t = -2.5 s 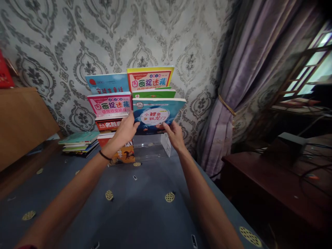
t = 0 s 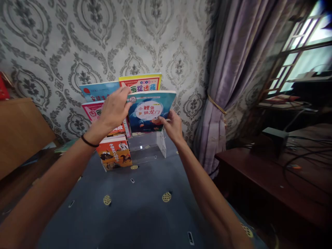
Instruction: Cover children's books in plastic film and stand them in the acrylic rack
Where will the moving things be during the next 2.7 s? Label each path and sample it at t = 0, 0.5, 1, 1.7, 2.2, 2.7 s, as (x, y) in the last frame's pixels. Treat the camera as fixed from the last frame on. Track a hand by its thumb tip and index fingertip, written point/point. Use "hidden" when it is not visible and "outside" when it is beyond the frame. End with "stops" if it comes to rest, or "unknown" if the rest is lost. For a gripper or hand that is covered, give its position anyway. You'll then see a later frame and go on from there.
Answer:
blue picture book with carp cover: (149, 112) (150, 107) (150, 105) (161, 124) (163, 130) (172, 105)
left hand: (131, 103)/(134, 97) (133, 98)/(134, 89) (134, 96)/(135, 88) (133, 95)/(131, 92) (136, 103)/(136, 98) (135, 103)/(136, 99)

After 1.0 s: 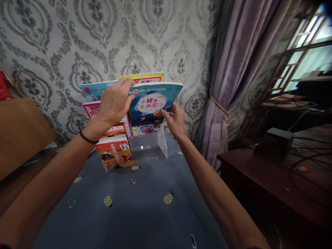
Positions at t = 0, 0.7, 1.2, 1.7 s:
blue picture book with carp cover: (152, 104) (162, 124) (164, 130) (175, 104)
left hand: (136, 96)/(136, 87) (135, 95)/(132, 92) (137, 103)/(137, 97) (136, 103)/(137, 99)
right hand: (160, 109)/(162, 106) (168, 125)/(171, 124) (171, 134)/(174, 134) (176, 112)/(182, 112)

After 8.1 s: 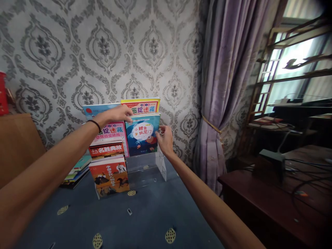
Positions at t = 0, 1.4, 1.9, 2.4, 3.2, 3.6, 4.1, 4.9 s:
right hand: (156, 132)/(158, 127) (156, 131)/(159, 133) (156, 133)/(158, 134) (155, 133)/(157, 129) (155, 134)/(156, 129) (157, 136)/(159, 130) (141, 144)/(140, 141) (124, 149)/(122, 139)

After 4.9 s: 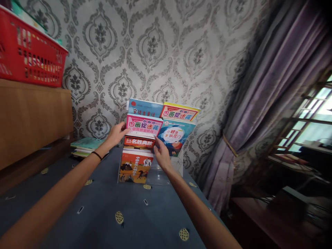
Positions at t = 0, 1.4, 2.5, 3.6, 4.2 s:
right hand: (154, 146)/(152, 136) (164, 140)/(160, 133) (178, 132)/(174, 122) (165, 130)/(161, 124) (166, 135)/(161, 128)

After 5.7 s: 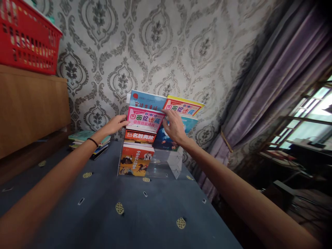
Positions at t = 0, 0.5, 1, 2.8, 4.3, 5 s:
mint green thin book: (84, 136) (84, 136) (84, 136) hidden (90, 139) (83, 159)
right hand: (164, 120)/(159, 112) (160, 126)/(152, 121) (152, 132)/(145, 125) (134, 211)/(125, 210) (133, 210)/(125, 210) (132, 212)/(123, 213)

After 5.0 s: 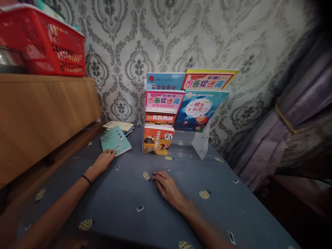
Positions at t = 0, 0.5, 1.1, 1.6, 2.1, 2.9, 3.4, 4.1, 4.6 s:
mint green thin book: (115, 141) (123, 166) (131, 182) stops
left hand: (107, 159)/(115, 154) (132, 190)/(138, 180) (123, 172)/(125, 162) (122, 172)/(125, 163) (122, 172)/(124, 163) (141, 175)/(142, 166) (140, 180)/(142, 169) (141, 181)/(143, 173) (141, 202)/(147, 185)
right hand: (157, 180)/(150, 180) (159, 178)/(151, 176) (146, 175)/(139, 171) (120, 176)/(128, 161) (142, 176)/(148, 163) (145, 174)/(148, 163) (145, 176)/(149, 164) (145, 196)/(149, 177) (145, 211)/(148, 186)

